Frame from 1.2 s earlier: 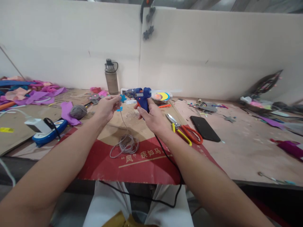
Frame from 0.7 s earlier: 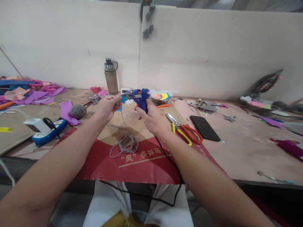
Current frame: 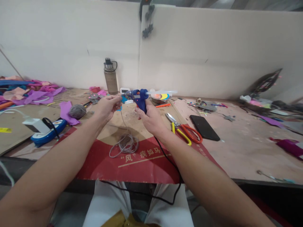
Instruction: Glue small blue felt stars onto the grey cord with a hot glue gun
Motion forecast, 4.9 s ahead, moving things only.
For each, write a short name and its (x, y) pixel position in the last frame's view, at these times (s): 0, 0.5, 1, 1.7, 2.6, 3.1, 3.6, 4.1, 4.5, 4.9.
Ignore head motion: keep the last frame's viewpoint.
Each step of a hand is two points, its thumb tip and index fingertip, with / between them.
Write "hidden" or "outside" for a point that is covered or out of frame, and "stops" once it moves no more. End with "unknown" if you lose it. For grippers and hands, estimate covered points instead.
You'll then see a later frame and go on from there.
blue hot glue gun: (140, 97) (141, 97) (141, 97) (150, 98) (155, 116) stops
small blue felt star: (124, 99) (124, 100) (124, 100) (124, 99) (132, 104) (135, 106) stops
left hand: (123, 98)/(121, 100) (123, 98)/(121, 100) (123, 98)/(121, 99) (122, 98)/(121, 98) (129, 105)/(130, 104) (135, 105)/(136, 104) (135, 105)/(135, 105) stops
right hand: (137, 108)/(136, 104) (137, 109)/(136, 103) (137, 109)/(136, 103) (145, 103)/(145, 103) (131, 107)/(137, 104) (137, 104)/(139, 107) (138, 103)/(139, 108) stops

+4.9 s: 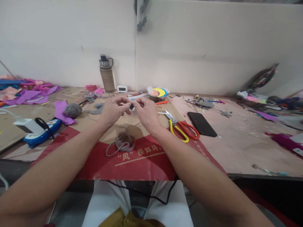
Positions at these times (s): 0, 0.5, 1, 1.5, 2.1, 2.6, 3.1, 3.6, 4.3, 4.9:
blue hot glue gun: (151, 113) (151, 113) (151, 113) (151, 113) (151, 113) (151, 113) (147, 111) (144, 105) (139, 93) (138, 94)
small blue felt star: (132, 106) (134, 106) (131, 107) (131, 106) (131, 106) (115, 91) (104, 82) (115, 91) (117, 92) (119, 94)
left hand: (132, 104)/(131, 105) (135, 105)/(133, 105) (131, 104)/(130, 104) (131, 103)/(130, 104) (131, 102)/(129, 103) (111, 90)/(110, 91) (99, 80)/(100, 84) (112, 89)/(111, 90) (114, 91)/(113, 93) (118, 93)/(116, 95)
right hand: (134, 101)/(135, 107) (136, 102)/(136, 107) (134, 102)/(136, 107) (134, 102)/(135, 108) (133, 102)/(135, 108) (123, 117)/(124, 124) (143, 109)/(147, 113) unknown

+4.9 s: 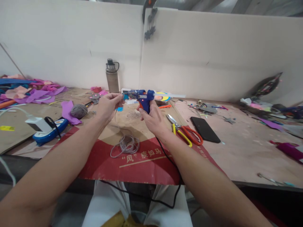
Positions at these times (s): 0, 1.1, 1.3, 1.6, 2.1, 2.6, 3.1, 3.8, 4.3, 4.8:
blue hot glue gun: (145, 98) (145, 98) (144, 98) (144, 98) (146, 98) (146, 98) (145, 98) (151, 103) (141, 115) hidden
small blue felt star: (125, 96) (126, 96) (125, 97) (125, 96) (126, 96) (126, 97) (126, 97) (128, 98) (133, 102) (137, 104)
left hand: (124, 95)/(122, 98) (124, 95)/(122, 97) (124, 95)/(122, 97) (124, 95)/(123, 97) (124, 95)/(122, 97) (124, 95)/(122, 97) (124, 95)/(122, 97) (125, 98)/(124, 99) (130, 104)/(131, 103) (136, 103)/(135, 103)
right hand: (140, 108)/(139, 102) (141, 108)/(140, 101) (140, 109)/(140, 103) (140, 109)/(140, 103) (141, 108)/(140, 99) (141, 109)/(140, 97) (140, 109)/(140, 100) (146, 110)/(146, 110) (140, 105)/(145, 106) (139, 107)/(140, 105)

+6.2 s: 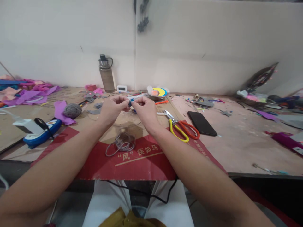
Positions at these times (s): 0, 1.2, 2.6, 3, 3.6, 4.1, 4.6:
small blue felt star: (131, 102) (132, 103) (130, 106) (130, 109) (130, 110) (130, 111) (132, 110)
left hand: (131, 101)/(130, 103) (132, 100)/(130, 103) (129, 106)/(129, 105) (129, 108)/(129, 109) (129, 107)/(127, 110) (130, 108)/(127, 111) (132, 108)/(131, 108)
right hand: (132, 102)/(134, 105) (133, 101)/(133, 103) (135, 104)/(133, 105) (134, 106)/(133, 109) (133, 107)/(132, 107) (134, 107)/(135, 111) (134, 105)/(138, 110)

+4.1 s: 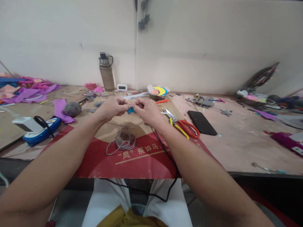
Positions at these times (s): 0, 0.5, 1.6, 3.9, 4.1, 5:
small blue felt star: (131, 110) (133, 109) (130, 108) hidden (92, 89) (112, 93)
coiled grey cord: (124, 140) (123, 140) (123, 140) (94, 156) (124, 143) (124, 141)
right hand: (135, 106)/(135, 109) (135, 104)/(138, 109) (135, 106)/(135, 107) (96, 168)/(97, 161) (128, 109)/(126, 116) (143, 119)/(145, 119)

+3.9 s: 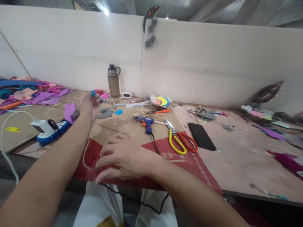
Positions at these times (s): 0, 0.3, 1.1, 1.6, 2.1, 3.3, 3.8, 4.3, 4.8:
blue hot glue gun: (147, 122) (147, 122) (146, 122) (150, 113) (145, 106) (141, 108) stops
small blue felt star: hidden (101, 97) (118, 102) (118, 102) (121, 104) (126, 106) stops
coiled grey cord: (98, 161) (124, 149) stops
right hand: (98, 172)/(99, 166) (130, 120)/(129, 126) (144, 128)/(147, 128) (148, 118)/(149, 117) (140, 115)/(139, 109) (138, 116)/(139, 105) stops

